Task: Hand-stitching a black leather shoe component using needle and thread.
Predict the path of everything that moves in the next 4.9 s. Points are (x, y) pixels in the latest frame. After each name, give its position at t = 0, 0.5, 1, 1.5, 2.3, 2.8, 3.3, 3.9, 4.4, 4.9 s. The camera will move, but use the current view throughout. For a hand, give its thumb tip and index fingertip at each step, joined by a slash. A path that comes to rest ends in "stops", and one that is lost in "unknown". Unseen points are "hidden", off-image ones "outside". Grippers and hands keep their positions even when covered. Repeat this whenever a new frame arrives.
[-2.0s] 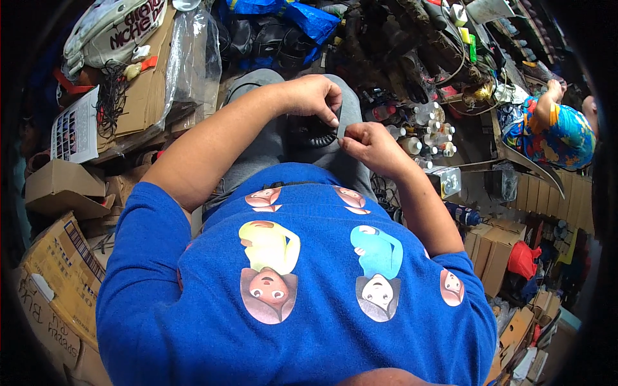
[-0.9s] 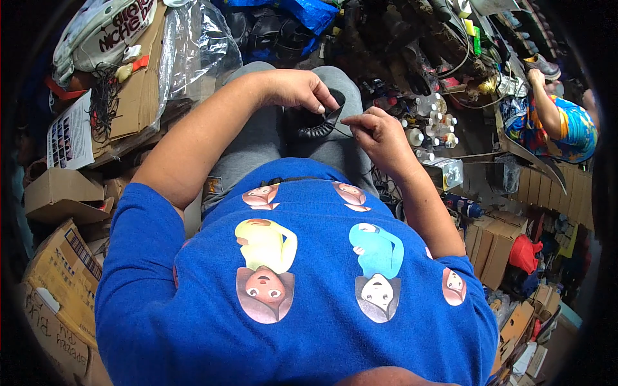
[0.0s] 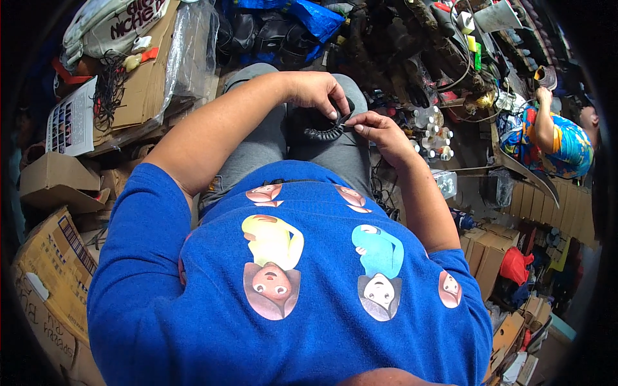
black stitching thread: (346, 129) (243, 76) (245, 83) (247, 82) (247, 85) (245, 86) (249, 88) (249, 85) (349, 144) (285, 109)
steel sewing needle: (344, 124) (335, 124) (333, 125) (333, 125) (331, 121) (336, 122) hidden hidden hidden hidden
left hand: (332, 120)/(344, 115) (298, 101)/(323, 99) (307, 124)/(317, 118) (305, 121)/(317, 117) (313, 125)/(320, 116) (311, 117)/(309, 112) (318, 124)/(319, 118) (287, 119)/(291, 118) (327, 119)/(328, 130) (48, 85)/(44, 82)
right hand: (354, 130)/(347, 126) (345, 134)/(341, 124) (349, 140)/(338, 128) (353, 132)/(341, 125) (340, 134)/(335, 120) (343, 126)/(346, 125) (372, 120)/(374, 120) (355, 130)/(350, 127) (351, 94)/(337, 100) (466, 191)/(467, 187)

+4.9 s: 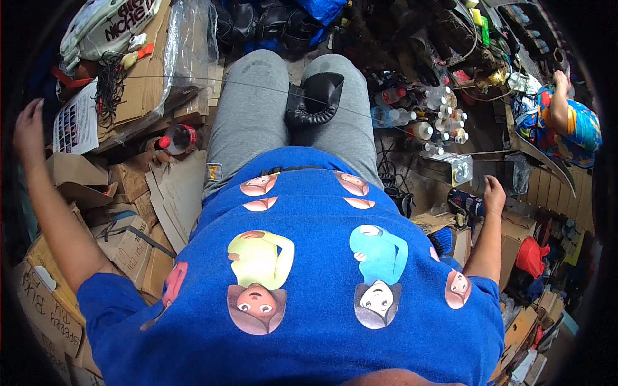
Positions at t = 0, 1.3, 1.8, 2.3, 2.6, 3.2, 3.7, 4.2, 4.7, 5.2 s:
black stitching thread: (280, 91) (255, 50) (258, 51) (298, 80) (288, 90) (236, 72) (355, 124) (349, 122) (348, 120) (348, 111)
steel sewing needle: hidden (335, 109) hidden hidden hidden hidden (379, 119) (347, 109) (340, 105) (341, 105)
left hand: (51, 92)/(47, 89) (325, 106)/(338, 102) (325, 99)/(333, 91) (256, 48)/(266, 53) (251, 35)/(245, 59) (323, 93)/(325, 77) (340, 100)/(338, 93) (329, 102)/(340, 97) stops
right hand: (482, 177)/(483, 172) (352, 122)/(343, 114) (340, 107)/(340, 104) (397, 72)/(380, 74) (406, 90)/(399, 119) (336, 108)/(344, 105) (376, 128)/(389, 140) (365, 120)/(354, 110) (359, 121)/(347, 110) (357, 112)/(347, 104)

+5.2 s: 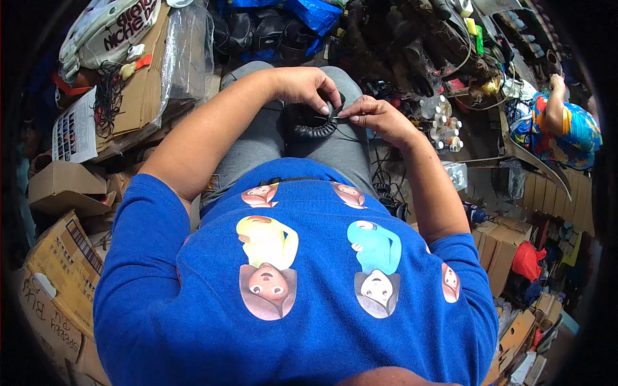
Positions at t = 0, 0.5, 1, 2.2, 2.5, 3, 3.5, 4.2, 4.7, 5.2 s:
black stitching thread: (342, 123) (234, 78) (232, 94) (239, 90) (241, 86) (242, 85) (239, 83) (241, 88) (262, 104) (260, 104)
steel sewing needle: (335, 117) (330, 115) (329, 116) (331, 117) (332, 117) (332, 113) (338, 113) (361, 114) (376, 115) (359, 117)
steel sewing needle: hidden hidden (311, 110) (322, 116) (320, 115) (318, 112) (311, 115) (264, 115) (230, 117) hidden
left hand: (324, 115)/(337, 111) (318, 104)/(330, 96) (291, 117)/(296, 111) (303, 120)/(315, 115) (309, 116)/(323, 112) (314, 120)/(317, 112) (302, 117)/(303, 114) (311, 116)/(311, 113) (220, 120)/(223, 117) (216, 122)/(215, 117)
right hand: (350, 123)/(340, 116) (340, 125)/(336, 115) (350, 132)/(338, 118) (351, 126)/(338, 116) (347, 126)/(335, 116) (337, 122)/(334, 113) (346, 119)/(350, 115) (349, 115)/(350, 113) (386, 114)/(387, 115) (374, 131)/(371, 120)

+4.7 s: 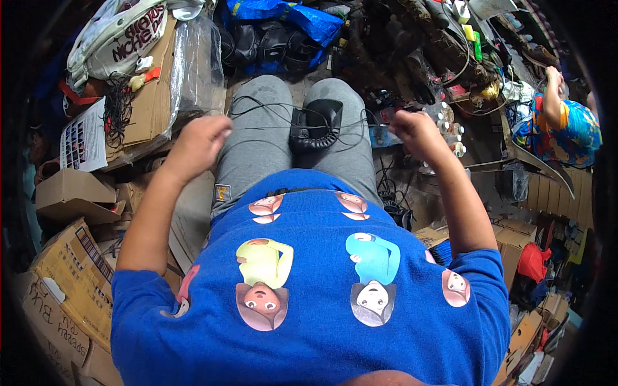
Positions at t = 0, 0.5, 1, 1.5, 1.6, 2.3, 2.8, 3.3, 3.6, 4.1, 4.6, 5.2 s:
black leather shoe upper: (317, 125) (317, 125) (317, 125) (317, 130) (319, 130) (318, 133) (316, 126) (316, 126) (316, 126) (315, 129) (335, 125) (315, 129)
black stitching thread: (270, 116) (269, 116) (283, 111) (242, 96) (244, 95) (241, 97) (286, 103) (317, 117) (287, 106) (275, 117) (364, 147) (340, 142)
steel sewing needle: (380, 125) (364, 128) (353, 127) (342, 126) (342, 127) hidden hidden hidden hidden hidden hidden hidden
left hand: (230, 132)/(233, 129) (227, 134)/(226, 128) (238, 115)/(246, 92) (333, 127)/(334, 120) (333, 126)/(336, 121) (328, 129)/(338, 123) (235, 83)/(242, 81) (210, 74)/(216, 81) (188, 76)/(179, 50) (254, 105)/(263, 102) (304, 152)/(311, 134) (338, 120)/(339, 107)
right hand: (390, 125)/(391, 125) (379, 141)/(376, 130) (415, 155)/(408, 143) (356, 127)/(350, 121) (355, 131)/(348, 124) (351, 133)/(344, 132) (460, 134)/(450, 132) (420, 164)/(423, 169) (403, 104)/(407, 83) (331, 125)/(341, 123) (348, 122)/(358, 129) (335, 133)/(339, 137)

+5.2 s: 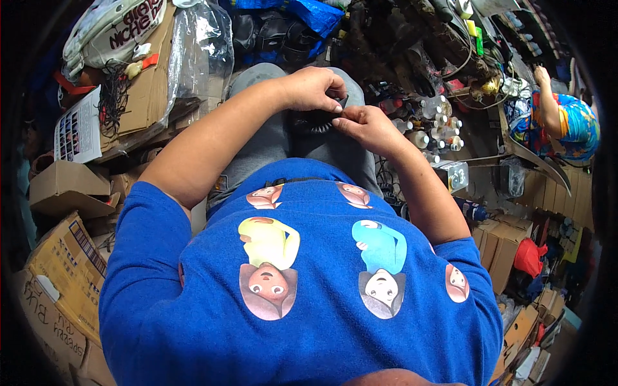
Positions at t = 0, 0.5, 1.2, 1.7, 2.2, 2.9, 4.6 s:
black stitching thread: (340, 131) (352, 131) (346, 127) (347, 126) (348, 122) hidden (243, 98)
left hand: (338, 109)/(340, 96) (334, 107)/(339, 104) (331, 108)/(343, 105) (336, 109)/(344, 106) (334, 111)/(346, 108) (330, 110)/(345, 103) (314, 114)/(326, 108)
right hand: (335, 122)/(340, 126) (363, 126)/(361, 125) (355, 129)/(348, 119) (354, 125)/(347, 116) (355, 121)/(347, 115) (343, 122)/(341, 116) (347, 127)/(339, 116)

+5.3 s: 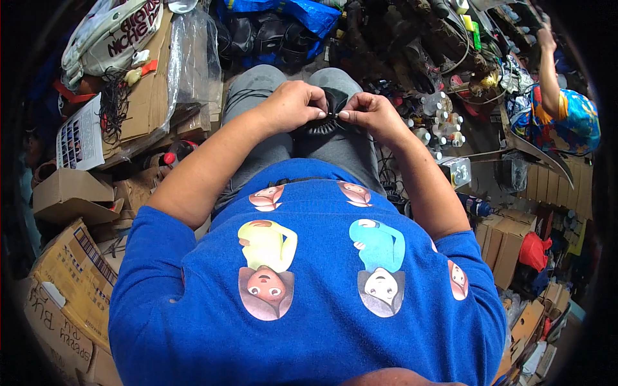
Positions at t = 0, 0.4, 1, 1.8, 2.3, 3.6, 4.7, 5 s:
black leather shoe upper: (327, 112) (325, 113) (328, 112) (326, 111) (327, 111) (312, 109) (318, 116) (322, 117)
black stitching thread: (243, 95) (241, 94) (245, 97) (245, 93) (245, 97) (267, 98) (261, 71) (262, 72)
steel sewing needle: (336, 115) (341, 114) (344, 114) (354, 113) hidden hidden hidden hidden
left hand: (320, 116)/(321, 110) (316, 113)/(323, 108) (324, 117)/(326, 110) (317, 110)/(315, 106) (321, 111)/(323, 108) (82, 103)/(81, 96) (330, 114)/(338, 109) (326, 118)/(342, 114)
right hand: (340, 116)/(345, 115) (346, 121)/(342, 115) (347, 122)/(344, 112) (351, 124)/(355, 122) (367, 106)/(369, 102) (457, 147)/(456, 139) (354, 123)/(347, 115) (358, 129)/(346, 122)

